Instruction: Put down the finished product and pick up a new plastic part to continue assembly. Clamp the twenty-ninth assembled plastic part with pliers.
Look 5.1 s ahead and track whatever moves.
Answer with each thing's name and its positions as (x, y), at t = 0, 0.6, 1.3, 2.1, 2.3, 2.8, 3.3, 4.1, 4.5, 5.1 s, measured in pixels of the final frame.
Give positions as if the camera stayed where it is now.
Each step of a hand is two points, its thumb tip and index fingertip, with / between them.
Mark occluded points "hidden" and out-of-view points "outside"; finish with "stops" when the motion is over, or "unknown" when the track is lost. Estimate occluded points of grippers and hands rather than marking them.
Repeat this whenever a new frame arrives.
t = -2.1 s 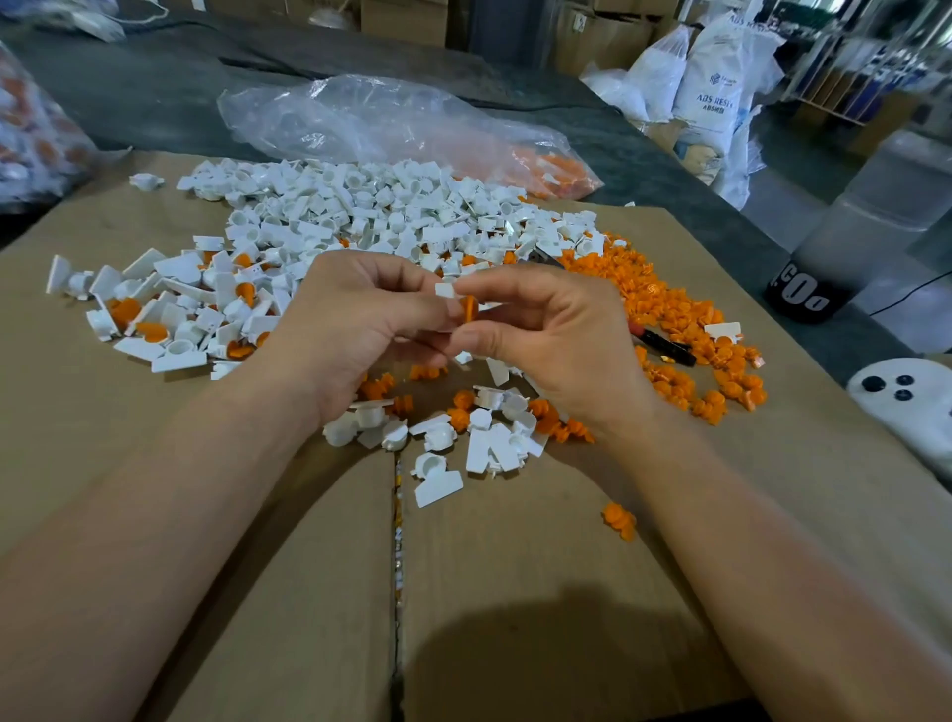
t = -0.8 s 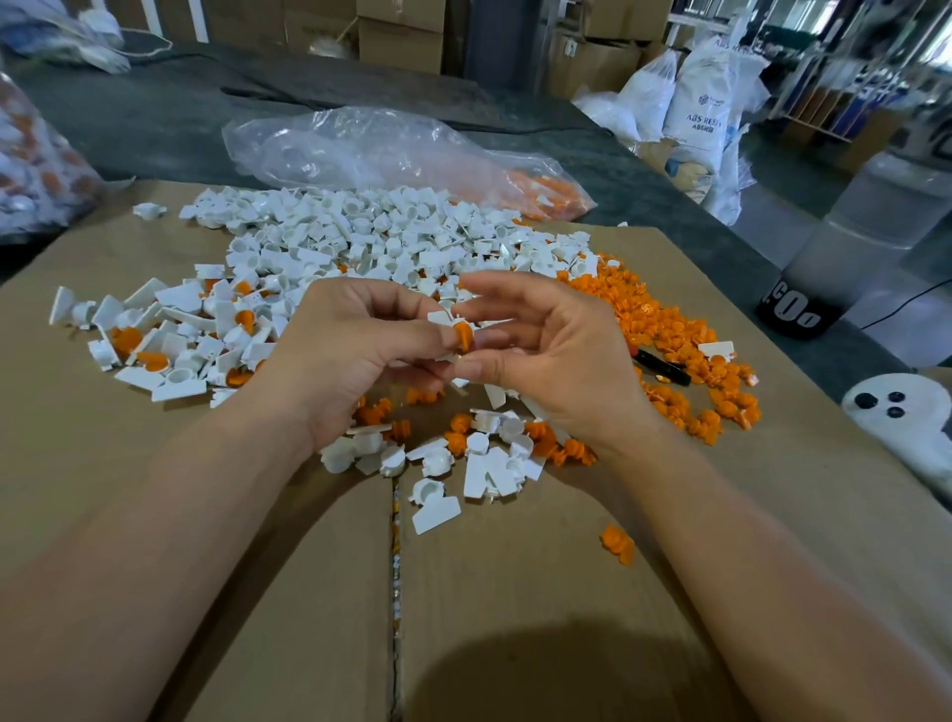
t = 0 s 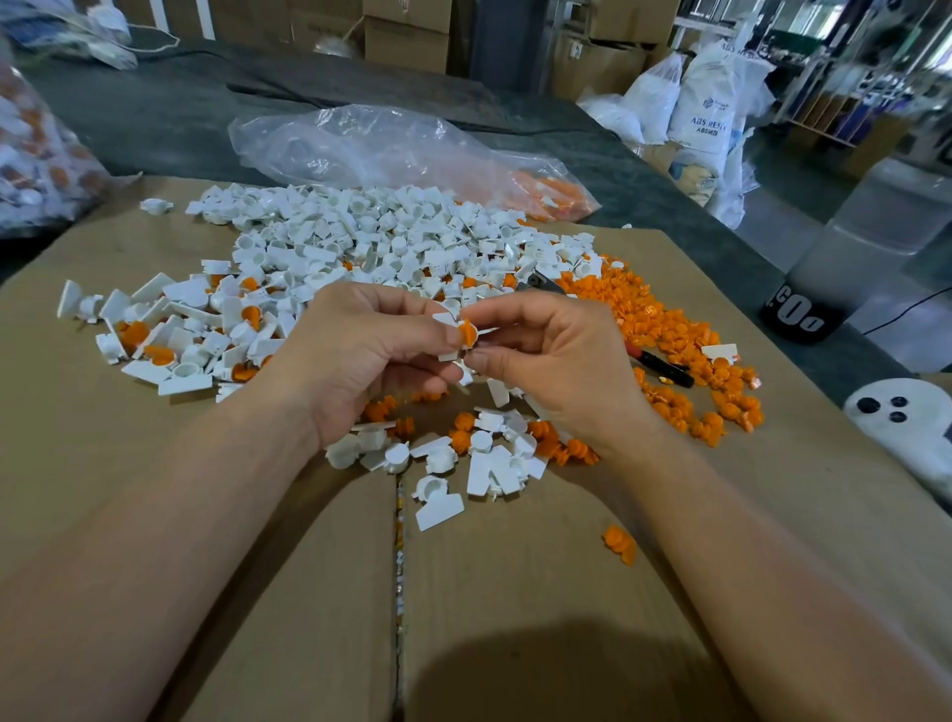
pliers with cloth-wrapped red and black handles: (649, 360) (573, 333) (591, 312) (512, 315) (512, 316) (502, 324) (494, 327) (567, 307) (568, 317) (567, 327)
white plastic clip with orange insert: (460, 332) (457, 323) (450, 308) (415, 261) (415, 260) (413, 274) (406, 275) (305, 248) (316, 327) (316, 327)
left hand: (466, 347)/(460, 335) (463, 341)/(454, 326) (458, 325)/(447, 313) (428, 272)/(418, 264) (433, 269)/(423, 263) (424, 286)/(420, 282) (419, 289)/(414, 288) (308, 253)/(296, 259) (289, 284)/(297, 250) (473, 377)/(465, 343)
right hand: (464, 360)/(459, 316) (554, 373)/(595, 333) (613, 342)/(610, 337) (514, 352)/(511, 321) (513, 359)/(524, 352) (513, 357)/(526, 363) (487, 354)/(506, 361) (548, 332)/(589, 294) (545, 341)/(590, 303) (532, 346)/(589, 319)

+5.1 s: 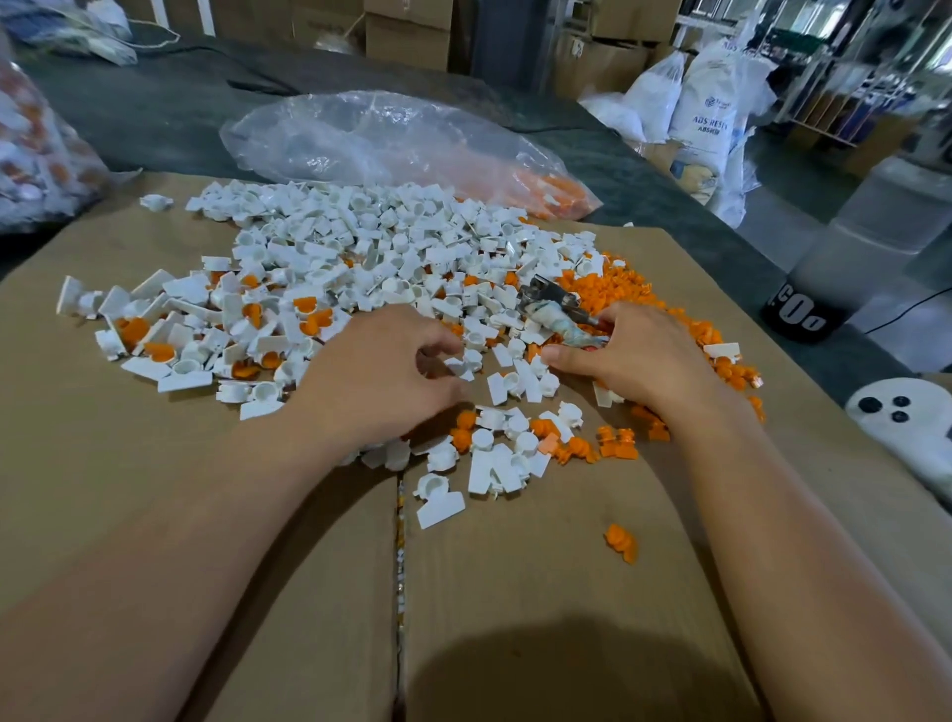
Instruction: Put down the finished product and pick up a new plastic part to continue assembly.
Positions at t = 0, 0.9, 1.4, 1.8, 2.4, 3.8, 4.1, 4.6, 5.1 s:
pliers with cloth-wrapped red and black handles: (568, 325) (567, 324) (652, 368) stops
white plastic clip: hidden (450, 319) (447, 329) (426, 308) (447, 323) (474, 334) (473, 338) (458, 318) (456, 319)
orange plastic insert: hidden hidden (462, 396) (457, 396) (495, 314) (485, 335) (481, 333) (474, 329) (473, 329)
left hand: (474, 375)/(466, 340) (458, 326)/(462, 300) (452, 335)/(460, 312) (421, 309)/(432, 288) (442, 315)/(456, 306) (484, 361)/(481, 316) (478, 363)/(484, 323) (475, 337)/(490, 317) (467, 336)/(482, 309)
right hand: (534, 344)/(590, 317) (527, 334)/(584, 316) (498, 317)/(500, 300) (453, 383)/(424, 364) (480, 322)/(469, 289) (489, 335)/(484, 334) (488, 333)/(479, 330) (470, 330)/(465, 301) (454, 340)/(456, 290)

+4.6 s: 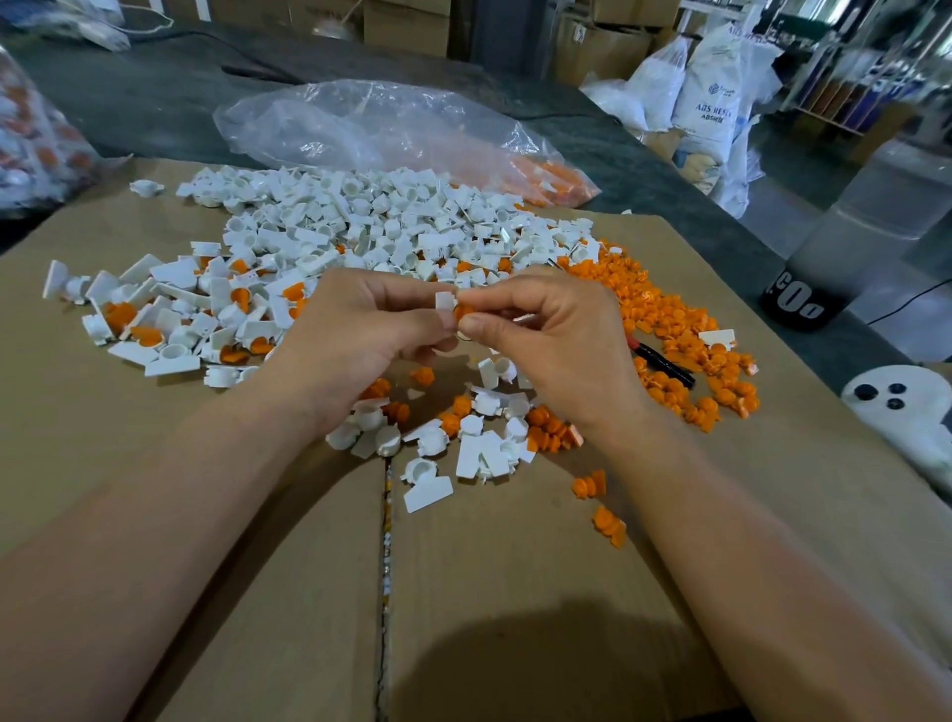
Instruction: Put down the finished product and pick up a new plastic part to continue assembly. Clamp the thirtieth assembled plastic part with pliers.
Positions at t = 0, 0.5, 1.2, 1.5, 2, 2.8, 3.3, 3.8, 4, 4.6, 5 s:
pliers with cloth-wrapped red and black handles: (646, 353) (646, 353) (646, 353) (646, 353) (646, 353) (646, 353) (646, 353) (646, 353) (646, 353) (571, 317) (578, 286)
white plastic clip: (446, 302) (444, 303) (442, 310) (438, 303) (436, 302) (441, 301) (444, 310) (440, 315) (432, 301) (434, 301) (429, 292)
orange plastic insert: (461, 313) (460, 312) (458, 319) (455, 312) (451, 314) (458, 313) (464, 322) (460, 329) (451, 310) (453, 310) (450, 296)
left hand: (463, 321)/(478, 301) (456, 320)/(470, 293) (463, 334)/(451, 323) (449, 335)/(441, 325) (451, 335)/(440, 334) (458, 326)/(449, 321) (457, 333)/(449, 325) (452, 342)/(451, 334) (447, 326)/(439, 313) (450, 324)/(443, 305) (457, 314)/(443, 300)
right hand: (458, 314)/(454, 285) (443, 325)/(444, 274) (442, 335)/(446, 298) (444, 324)/(443, 297) (455, 346)/(446, 279) (445, 338)/(447, 263) (455, 338)/(463, 263) (447, 352)/(443, 286) (485, 308)/(488, 255) (531, 361)/(588, 327) (593, 331)/(596, 306)

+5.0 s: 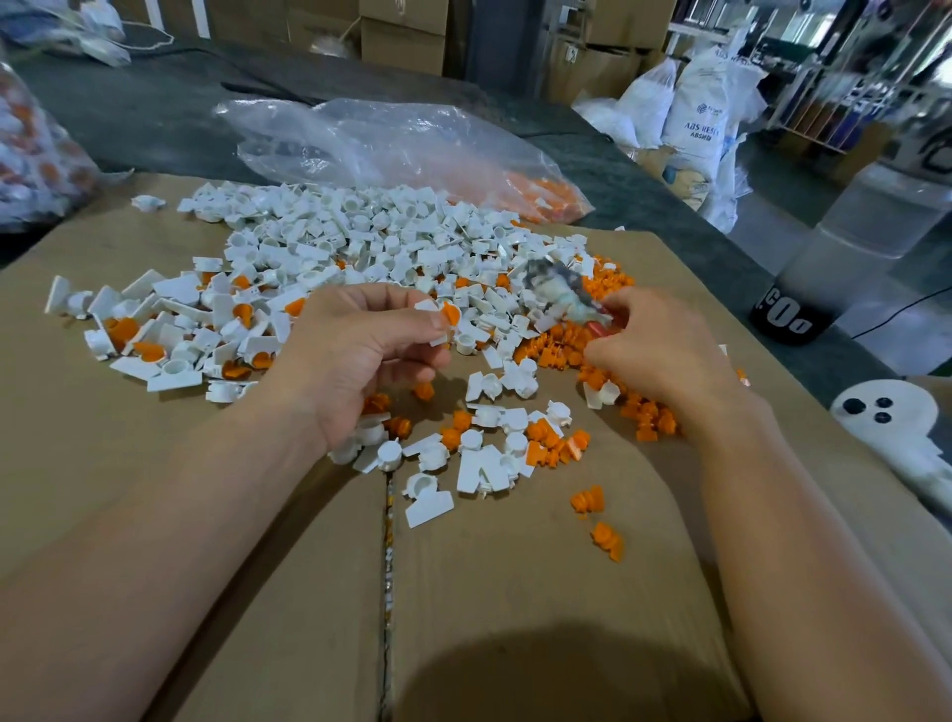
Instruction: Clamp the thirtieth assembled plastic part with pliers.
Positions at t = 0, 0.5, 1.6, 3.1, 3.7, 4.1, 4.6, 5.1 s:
pliers with cloth-wrapped red and black handles: (574, 302) (525, 291) (505, 316) (482, 330) (479, 329) (483, 322) stops
white plastic clip: (430, 310) (404, 275) (398, 269) (384, 284) (383, 285) (396, 280) stops
orange plastic insert: (451, 314) (425, 278) (420, 270) (405, 281) (404, 283) (415, 281) stops
left hand: (457, 331)/(443, 317) (425, 282)/(416, 276) (424, 276)/(411, 266) (409, 289)/(398, 287) (407, 291)/(396, 288) (415, 291)/(412, 281) stops
right hand: (589, 346)/(591, 322) (554, 334)/(517, 285) (520, 360)/(489, 319) (466, 357)/(504, 371) (465, 358)/(497, 370) (469, 352)/(487, 351) stops

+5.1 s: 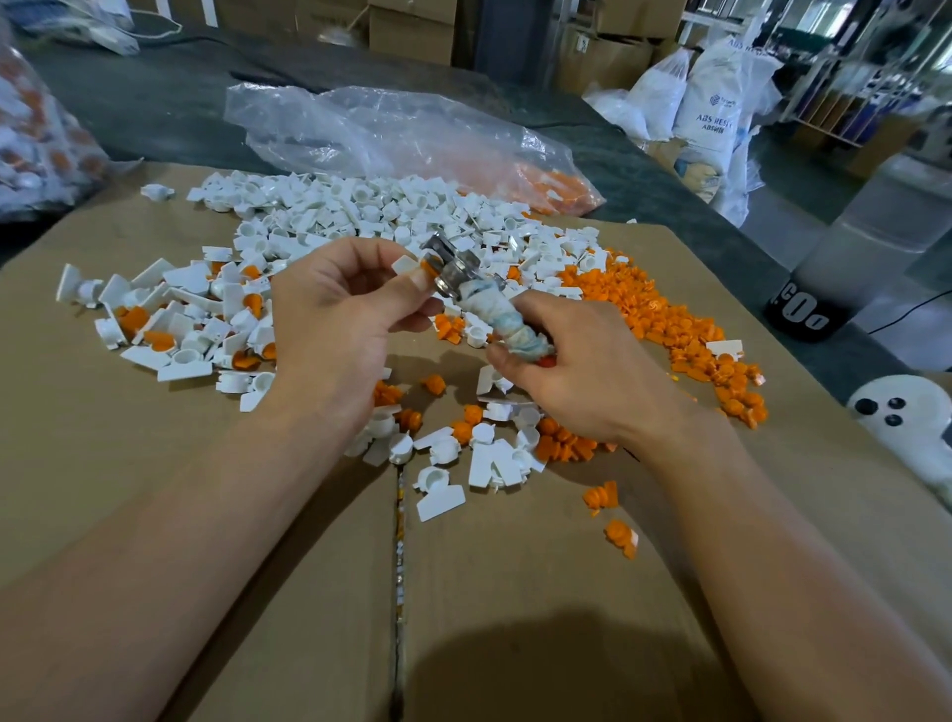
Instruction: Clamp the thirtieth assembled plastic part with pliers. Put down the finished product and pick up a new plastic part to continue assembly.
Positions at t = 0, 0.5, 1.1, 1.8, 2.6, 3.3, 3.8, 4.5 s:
pliers with cloth-wrapped red and black handles: (500, 314) (502, 315) (496, 317) (488, 318) (573, 305) (570, 319) (560, 306) (655, 357)
white plastic clip: (406, 266) (402, 261) (398, 270) (397, 268) (255, 235) hidden hidden hidden
orange plastic insert: (427, 269) (426, 260) (418, 272) (417, 270) (271, 252) hidden hidden hidden
left hand: (427, 277)/(424, 268) (426, 270)/(419, 261) (421, 279)/(413, 270) (416, 278)/(408, 271) (250, 232)/(260, 198) (412, 321)/(414, 304) (477, 347)/(465, 270) (431, 312)/(434, 285)
right hand: (478, 347)/(497, 342) (475, 346)/(494, 341) (480, 348)/(502, 347) (475, 347)/(495, 344) (542, 325)/(587, 304) (531, 337)/(581, 305) (524, 307)/(546, 266) (505, 312)/(487, 297)

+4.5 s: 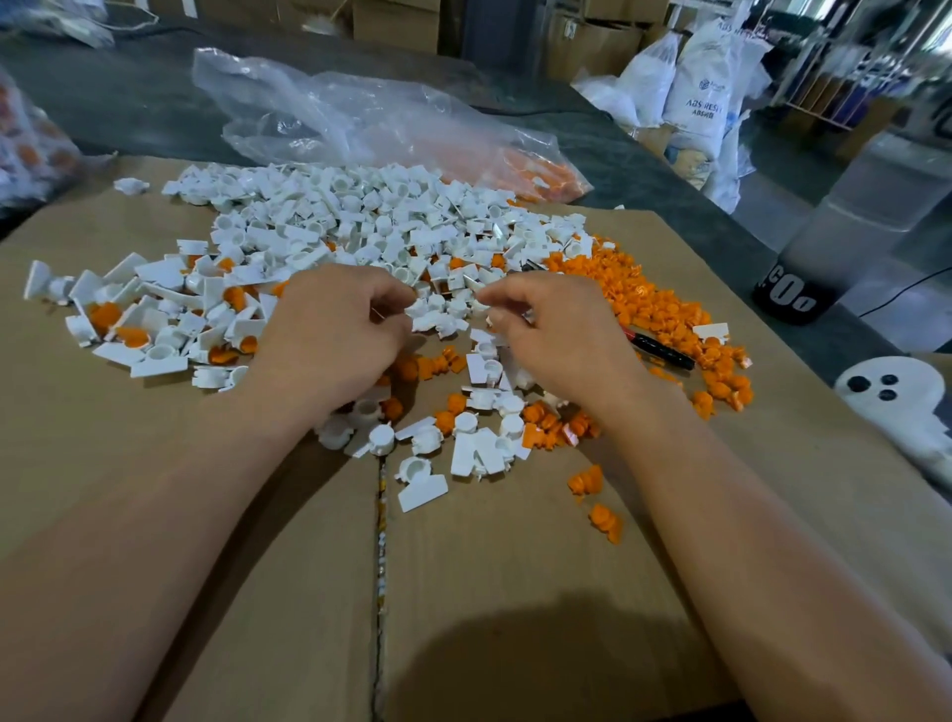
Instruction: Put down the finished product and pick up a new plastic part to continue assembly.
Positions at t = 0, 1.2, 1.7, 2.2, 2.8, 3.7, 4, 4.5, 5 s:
white plastic clip: hidden (448, 323) (425, 289) (419, 293) (430, 299) (431, 289) (433, 297) stops
orange plastic insert: hidden hidden hidden (462, 342) (464, 310) (448, 302) stops
left hand: (411, 301)/(414, 273) (454, 329)/(459, 298) (432, 285)/(434, 271) (421, 300)/(418, 292) (437, 317)/(436, 302) (444, 306)/(443, 290) (450, 308)/(438, 304) (443, 327)/(434, 311) (442, 323)/(438, 313)
right hand: (486, 299)/(468, 284) (463, 356)/(469, 348) (469, 297)/(451, 291) (454, 338)/(441, 317) (459, 308)/(471, 272) (441, 309)/(434, 279) (438, 321)/(442, 292) (439, 326)/(432, 254) (448, 328)/(431, 269)

